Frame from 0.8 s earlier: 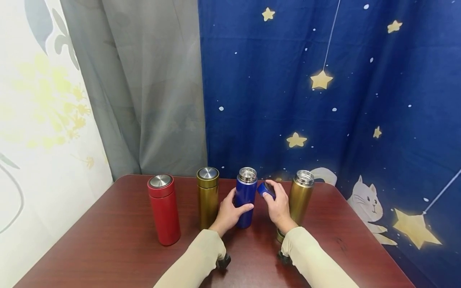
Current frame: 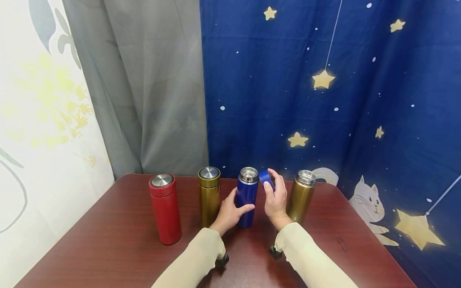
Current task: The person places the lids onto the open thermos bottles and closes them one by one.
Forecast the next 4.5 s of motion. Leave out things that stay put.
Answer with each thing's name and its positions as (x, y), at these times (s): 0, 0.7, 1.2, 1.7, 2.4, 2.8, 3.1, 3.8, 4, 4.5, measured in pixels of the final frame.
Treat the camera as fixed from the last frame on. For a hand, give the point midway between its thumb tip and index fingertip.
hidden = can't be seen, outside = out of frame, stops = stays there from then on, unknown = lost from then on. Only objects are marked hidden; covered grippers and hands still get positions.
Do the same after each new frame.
blue thermos lid: (267, 178) (261, 171) (252, 169) (249, 172) stops
right hand: (263, 177) (257, 167) (245, 166) (241, 171) (243, 173) (242, 174) stops

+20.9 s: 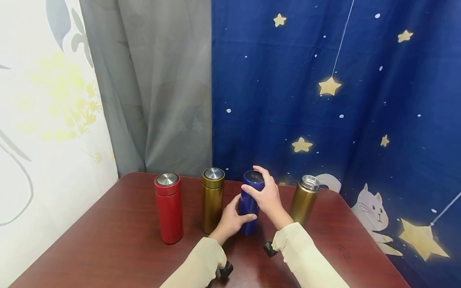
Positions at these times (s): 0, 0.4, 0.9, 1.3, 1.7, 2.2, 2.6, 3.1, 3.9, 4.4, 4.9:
gold thermos lid with steel top: (286, 241) (286, 241) (286, 241) (286, 241) (286, 241) (286, 241) (288, 238) (287, 240) (291, 243) (294, 247) (294, 248)
left hand: (246, 204) (246, 203) (240, 202) (238, 204) (240, 207) (251, 216) (257, 220) (275, 220) (290, 209) (296, 204) (299, 203)
right hand: (244, 176) (258, 179) (267, 201) (272, 217) (277, 226) (282, 232) (280, 237) (282, 235) (282, 242) (287, 248) (287, 250)

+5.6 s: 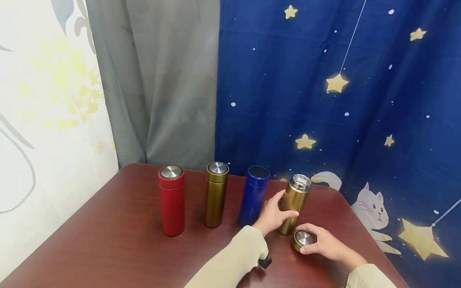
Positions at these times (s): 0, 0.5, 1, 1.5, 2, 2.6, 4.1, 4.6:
gold thermos lid with steel top: (304, 241) (313, 231) (321, 210) (324, 195) (317, 188) (308, 183) (301, 187) (301, 187)
left hand: (290, 201) (289, 205) (289, 209) (289, 211) stops
right hand: (294, 240) (303, 228) (313, 206) (315, 190) (309, 183) (299, 179) (290, 184) (289, 182)

